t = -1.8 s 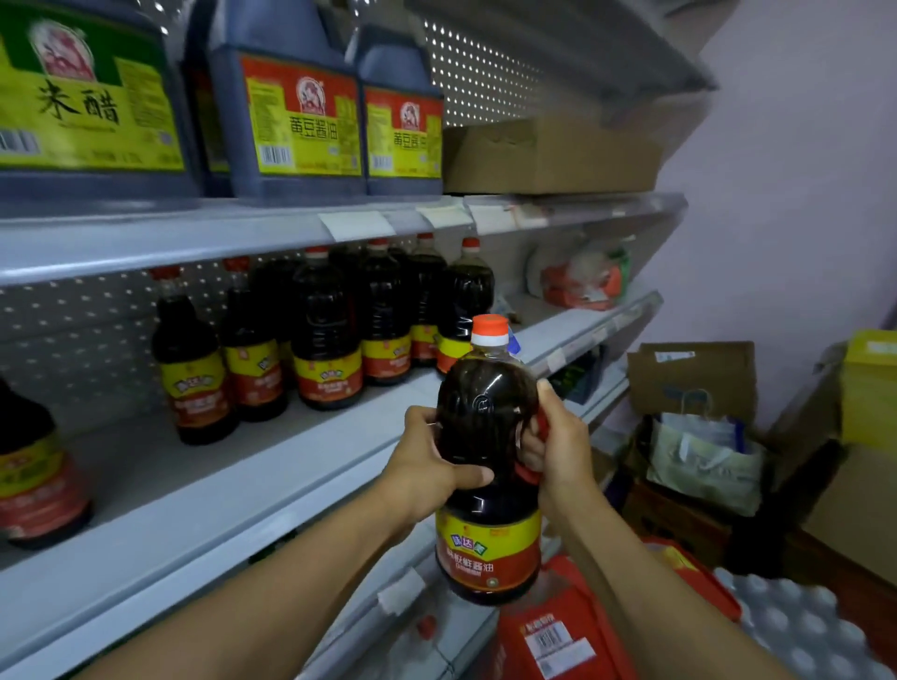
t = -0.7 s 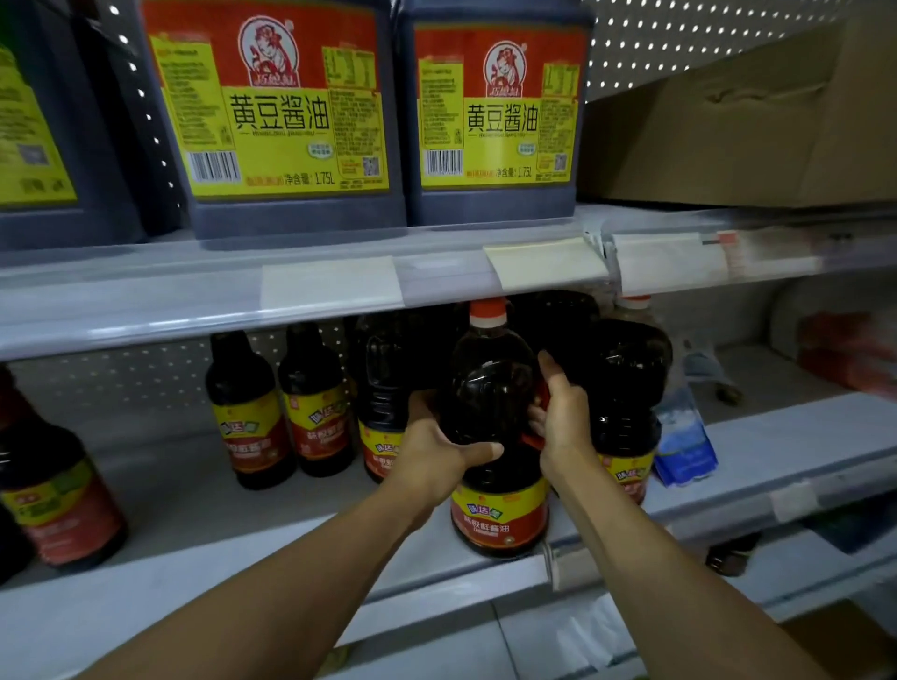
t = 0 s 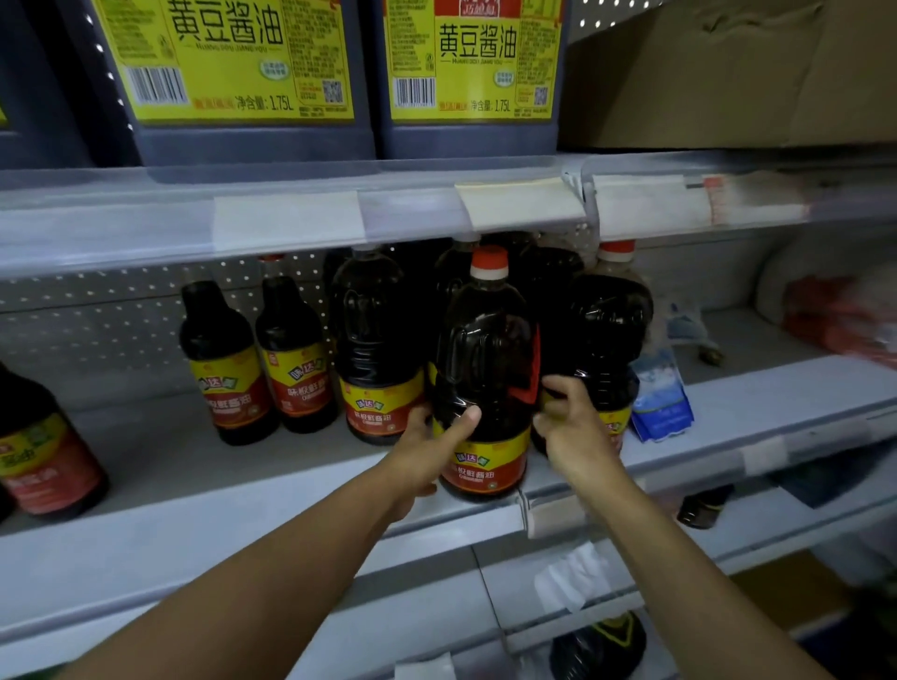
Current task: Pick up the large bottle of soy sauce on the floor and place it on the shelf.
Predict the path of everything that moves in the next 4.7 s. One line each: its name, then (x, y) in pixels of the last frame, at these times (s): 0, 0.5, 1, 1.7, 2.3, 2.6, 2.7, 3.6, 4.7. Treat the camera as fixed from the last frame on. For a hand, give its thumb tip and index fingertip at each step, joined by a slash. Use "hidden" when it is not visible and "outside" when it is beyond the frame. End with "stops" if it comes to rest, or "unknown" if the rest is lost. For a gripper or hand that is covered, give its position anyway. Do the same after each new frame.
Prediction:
large soy sauce bottle with red handle: (486, 379) (492, 372) (498, 368) (514, 357) stops
left hand: (478, 404)/(442, 397) (498, 403)/(453, 403) (496, 403)/(454, 409) (478, 632)/(485, 639) outside unknown
right hand: (535, 409)/(536, 370) (533, 454)/(536, 380) (546, 467)/(550, 389) outside/(609, 641) unknown

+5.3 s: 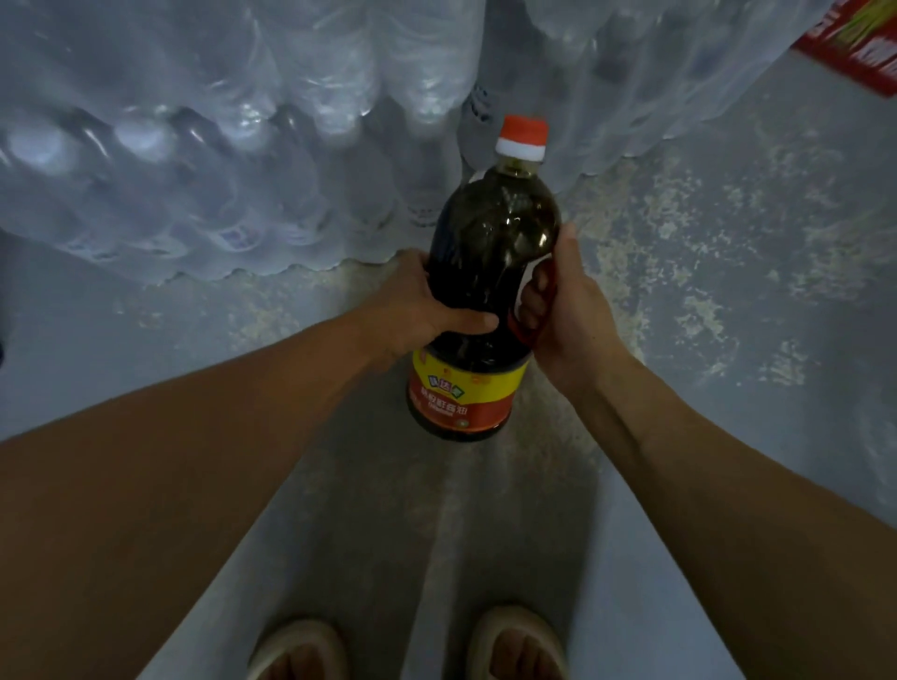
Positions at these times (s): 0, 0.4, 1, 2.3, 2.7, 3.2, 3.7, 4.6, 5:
left hand: (506, 324)/(470, 275) (540, 365)/(442, 256) unknown
right hand: (557, 229)/(533, 277) (604, 148)/(616, 274) unknown

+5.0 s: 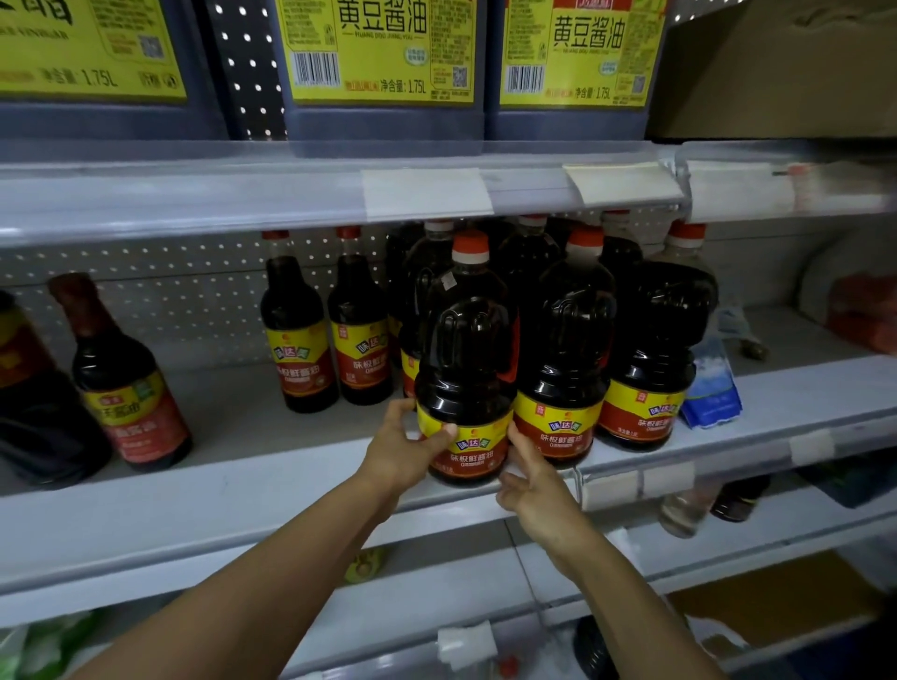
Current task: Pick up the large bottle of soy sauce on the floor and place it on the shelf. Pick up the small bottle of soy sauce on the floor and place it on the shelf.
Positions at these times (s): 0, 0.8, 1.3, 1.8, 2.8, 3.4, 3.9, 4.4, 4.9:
left hand: (456, 424)/(425, 399) (391, 486)/(385, 468) outside outside outside outside outside outside outside
right hand: (497, 494)/(502, 417) (447, 502)/(470, 454) outside/(247, 661) outside outside outside outside outside outside

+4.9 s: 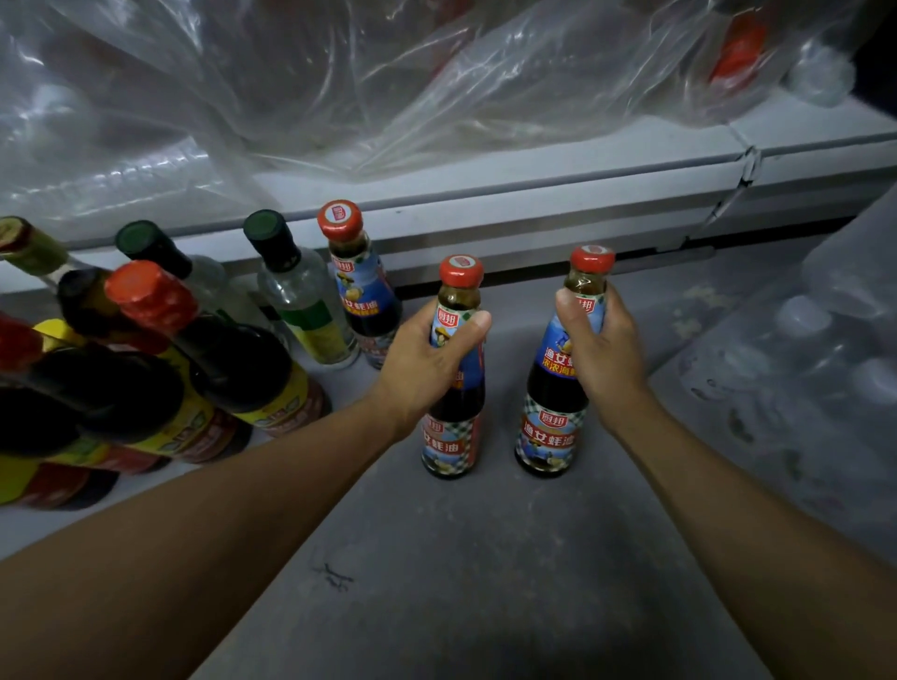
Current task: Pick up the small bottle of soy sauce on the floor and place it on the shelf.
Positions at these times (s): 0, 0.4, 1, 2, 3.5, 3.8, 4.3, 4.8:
slim oyster sauce bottle with blue label: (454, 370) (445, 360) (386, 268) hidden hidden hidden hidden hidden
slim oyster sauce bottle with blue label: (563, 365) (567, 358) (689, 223) hidden hidden hidden hidden hidden
left hand: (484, 312)/(482, 311) (469, 290)/(463, 298) (465, 149)/(450, 209) unknown
right hand: (555, 292)/(562, 294) (553, 292)/(569, 299) (603, 132)/(638, 135) unknown

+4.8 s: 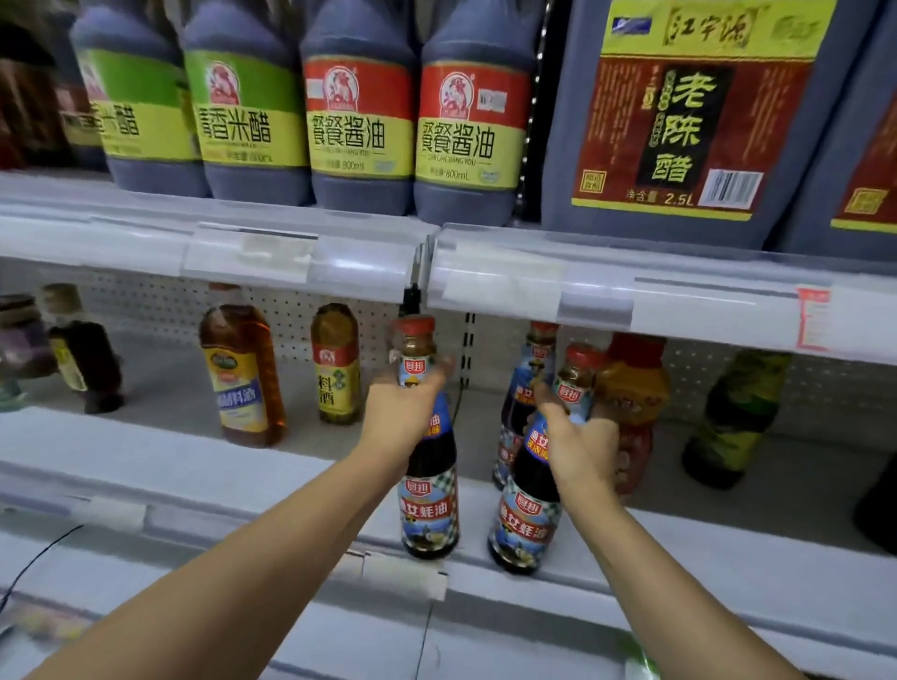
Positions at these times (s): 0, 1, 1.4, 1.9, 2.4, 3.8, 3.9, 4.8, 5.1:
slim oyster sauce bottle with blue label: (425, 442) (446, 425) (446, 424) (457, 426) (473, 401) stops
slim oyster sauce bottle with blue label: (544, 463) (535, 450) (536, 450) (536, 450) (537, 449) (531, 442) stops
left hand: (448, 360)/(438, 381) (469, 368)/(462, 369) (469, 367)/(461, 368) (458, 509)/(448, 458) (474, 474)/(457, 423) (442, 601)/(445, 583) (437, 638)/(444, 618) outside outside
right hand: (538, 387)/(545, 431) (480, 534)/(536, 478) (496, 537)/(536, 481) (492, 541)/(535, 486) (498, 533)/(536, 492) (500, 670)/(551, 637) outside/(557, 663) outside outside

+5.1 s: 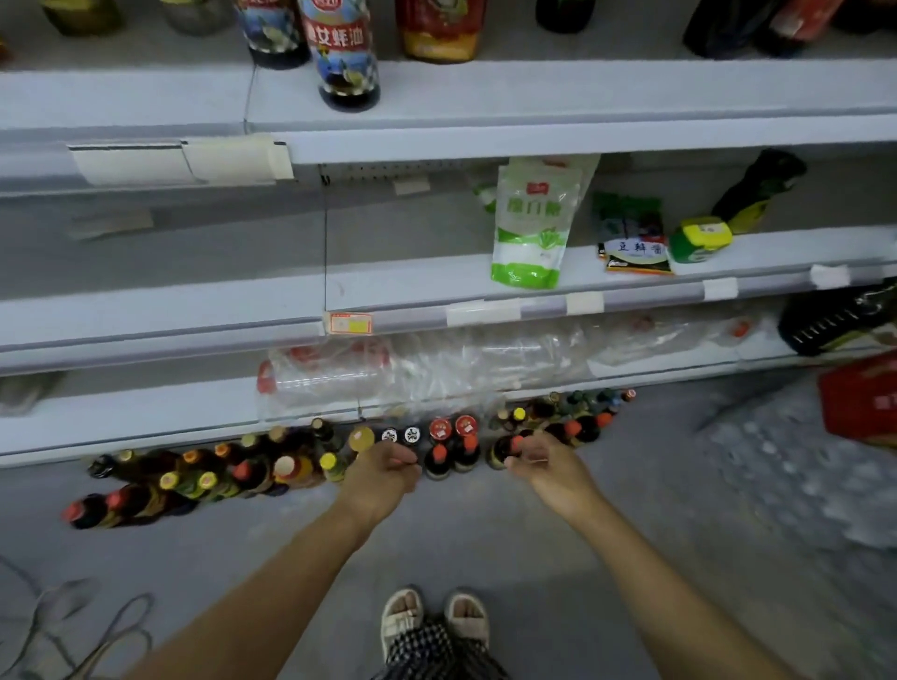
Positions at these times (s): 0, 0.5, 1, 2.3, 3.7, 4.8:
small soy sauce bottle with yellow-red label: (437, 460) (437, 460) (437, 460) (398, 485) (894, 416) outside
small soy sauce bottle with yellow-red label: (467, 450) (467, 450) (467, 450) (453, 471) outside outside
left hand: (415, 472)/(414, 466) (421, 491)/(409, 483) (410, 479)/(389, 466) (392, 444)/(393, 451) outside outside
right hand: (504, 459)/(514, 451) (488, 480)/(492, 466) (448, 478)/(452, 454) (443, 434)/(449, 432) outside outside

